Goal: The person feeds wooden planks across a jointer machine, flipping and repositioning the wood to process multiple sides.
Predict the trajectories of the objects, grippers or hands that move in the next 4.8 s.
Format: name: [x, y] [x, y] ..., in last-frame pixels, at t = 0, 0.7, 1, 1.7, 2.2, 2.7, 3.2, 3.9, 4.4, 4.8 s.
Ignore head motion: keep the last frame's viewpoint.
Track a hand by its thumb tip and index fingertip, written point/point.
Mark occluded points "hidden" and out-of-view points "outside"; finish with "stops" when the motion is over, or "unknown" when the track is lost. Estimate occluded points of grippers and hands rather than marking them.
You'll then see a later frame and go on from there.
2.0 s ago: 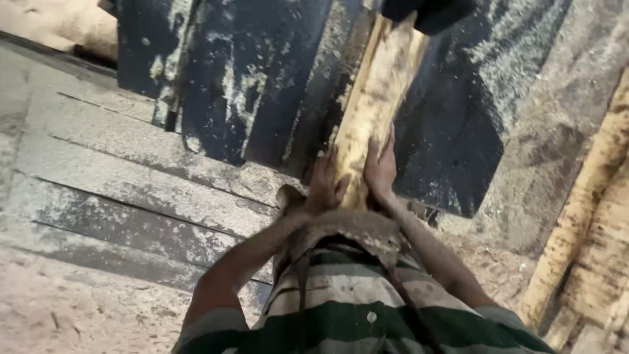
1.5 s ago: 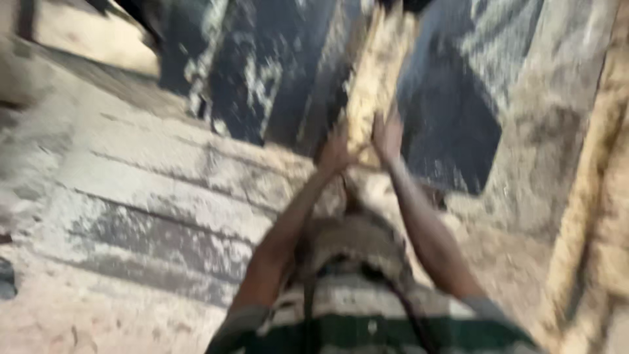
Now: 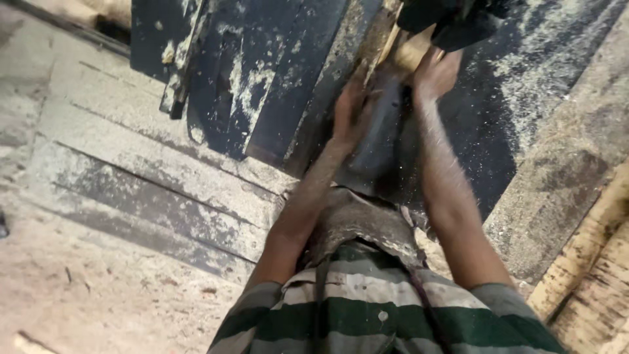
rough pale timber block: [411, 47] [409, 69] [409, 78] [379, 152] [380, 92] [397, 64] [406, 69] [437, 12] outside outside
left hand: [368, 90]/[360, 67] [225, 125]/[259, 90] [230, 132]/[220, 146] [307, 175]/[280, 149] [323, 188]/[324, 157] [348, 145]/[352, 110] [356, 153]/[357, 127] [400, 67]/[408, 31] [388, 48]/[385, 31] [334, 123]/[327, 113]
right hand: [437, 38]/[451, 30] [408, 140]/[432, 122] [441, 144]/[466, 137] [352, 167]/[403, 152] [347, 105]/[405, 92] [373, 64]/[427, 51] [397, 133]/[406, 123] [448, 34]/[455, 31] outside [446, 51]/[475, 35]

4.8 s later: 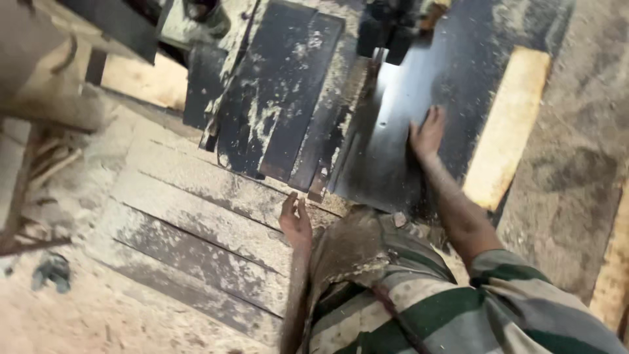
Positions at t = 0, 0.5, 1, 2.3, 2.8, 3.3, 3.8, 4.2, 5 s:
rough pale timber block: [430, 14] [430, 14] [379, 205] [351, 149] [367, 126] [394, 87] [389, 130] [383, 170] [363, 198]
left hand: [301, 199]/[295, 189] [316, 257]/[315, 245] [333, 302]/[329, 273] [317, 228]/[313, 208] [332, 176]/[337, 154] [353, 170]/[349, 155] [303, 246]/[301, 236] [341, 291]/[333, 266] [322, 298]/[327, 276]
right hand: [410, 114]/[434, 96] [424, 138]/[450, 128] [348, 231]/[389, 213] [349, 203]/[354, 190] [375, 149]/[379, 139] [415, 86]/[415, 80] [382, 189]/[393, 176] [372, 189]/[403, 174] [339, 228]/[368, 213]

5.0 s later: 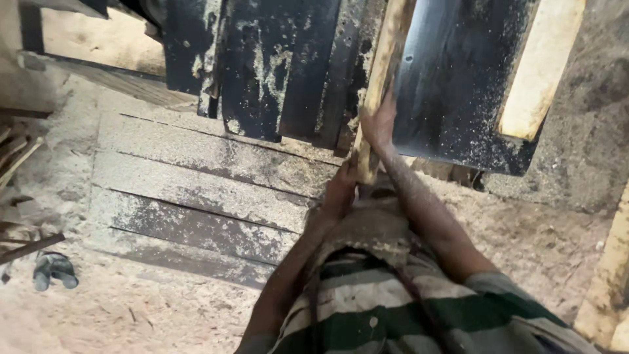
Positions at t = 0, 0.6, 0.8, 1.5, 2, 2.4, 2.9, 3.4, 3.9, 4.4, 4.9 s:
rough pale timber block: [383, 84] [375, 56] [380, 54] [396, 11] hidden hidden hidden hidden hidden hidden hidden
flat pale wooden plank: [541, 65] [541, 65] [541, 65] [541, 65] [541, 65] [481, 120] [398, 146] [385, 112] [376, 58] [375, 36] hidden
flat yellowish wooden plank: hidden hidden hidden hidden hidden hidden hidden hidden [457, 36] [474, 89] [403, 176]
left hand: [353, 181]/[357, 156] [358, 126]/[355, 100] [355, 122]/[357, 99] [375, 58]/[372, 31] [350, 172]/[356, 160] [369, 201]/[369, 183] [367, 222]/[361, 215] [358, 178]/[361, 182] [335, 212]/[334, 211] [303, 217]/[301, 216] [352, 223]/[350, 219]
right hand: [363, 110]/[394, 85] [385, 80]/[382, 78] [393, 96]/[383, 94] [425, 1]/outside [451, 54]/[495, 38] [419, 160]/[468, 151] [374, 214]/[389, 203] [385, 158]/[400, 146] [387, 66]/[399, 58] [431, 120]/[488, 114] [399, 216]/[442, 215]

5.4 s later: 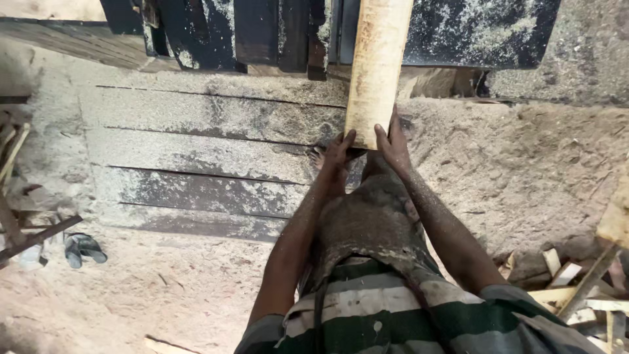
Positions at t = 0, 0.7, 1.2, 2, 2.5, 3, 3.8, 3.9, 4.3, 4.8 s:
flat yellowish wooden plank: [379, 69] [373, 33] outside outside outside outside outside outside outside hidden
half-round log slab: hidden hidden hidden hidden hidden hidden hidden outside [628, 104] outside
left hand: [352, 132]/[358, 130] [351, 100]/[359, 104] [358, 66]/[367, 84] [355, 16]/[373, 34] outside [374, 63]/[377, 60] [270, 173]/[271, 178] [267, 159]/[268, 164] [278, 127]/[276, 130] [377, 110]/[366, 111]
right hand: [376, 125]/[394, 100] [376, 85]/[395, 68] [378, 41]/[396, 20] outside outside outside [475, 130]/[504, 134] [488, 150]/[488, 164] [624, 201]/[603, 198] outside

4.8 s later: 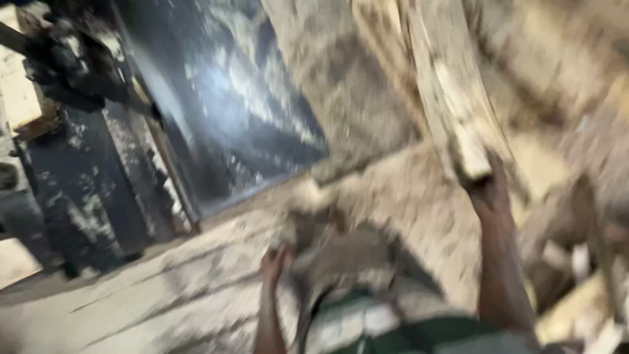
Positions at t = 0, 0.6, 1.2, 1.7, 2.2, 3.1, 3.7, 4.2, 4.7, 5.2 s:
half-round log slab: [452, 88] [417, 103] [363, 107] [323, 126] [347, 112] [298, 193] [275, 159] [263, 129] [260, 119] [254, 122]
left hand: [287, 246]/[283, 249] [309, 236]/[303, 238] [374, 175]/[363, 175] [331, 185]/[332, 184] [363, 185]/[358, 188] [317, 280]/[295, 268] [290, 237]/[264, 226] [257, 182]/[232, 173] [244, 156]/[216, 150] [247, 194]/[229, 176]
right hand: [468, 162]/[481, 140] [427, 184]/[444, 178] [397, 174]/[392, 181] [399, 174]/[401, 165] [367, 166]/[367, 152] [321, 258]/[324, 239] [292, 216]/[293, 200] [271, 162]/[276, 150] [249, 132]/[256, 122] [251, 153]/[265, 143]

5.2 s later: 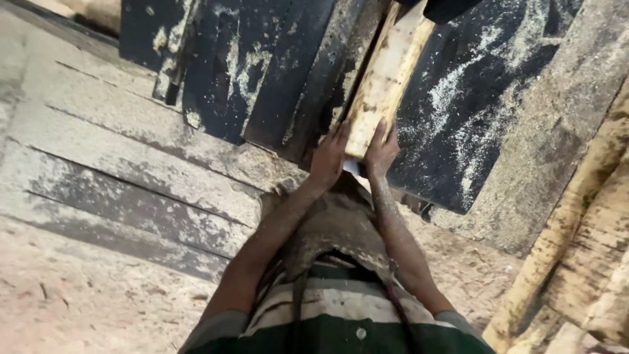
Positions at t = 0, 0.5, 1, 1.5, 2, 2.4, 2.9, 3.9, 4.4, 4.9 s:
half-round log slab: [389, 79] [407, 47] [410, 72] [412, 97] [415, 122] [396, 181] [364, 151] [384, 90] [390, 110] [410, 68]
left hand: [341, 150]/[347, 121] [379, 86]/[378, 55] [330, 159]/[328, 143] [305, 222]/[301, 215] [328, 235]/[323, 225] [340, 235]/[337, 219] [311, 232]/[320, 218] [370, 148]/[352, 112] [343, 180]/[347, 154] [373, 116]/[381, 87]
right hand: [383, 121]/[394, 120] [421, 53]/[431, 58] outside [388, 195]/[389, 174] [400, 152]/[446, 143] [344, 226]/[395, 212] [314, 228]/[358, 201] [363, 108]/[407, 92] [392, 155]/[393, 143] [423, 85]/[421, 81]

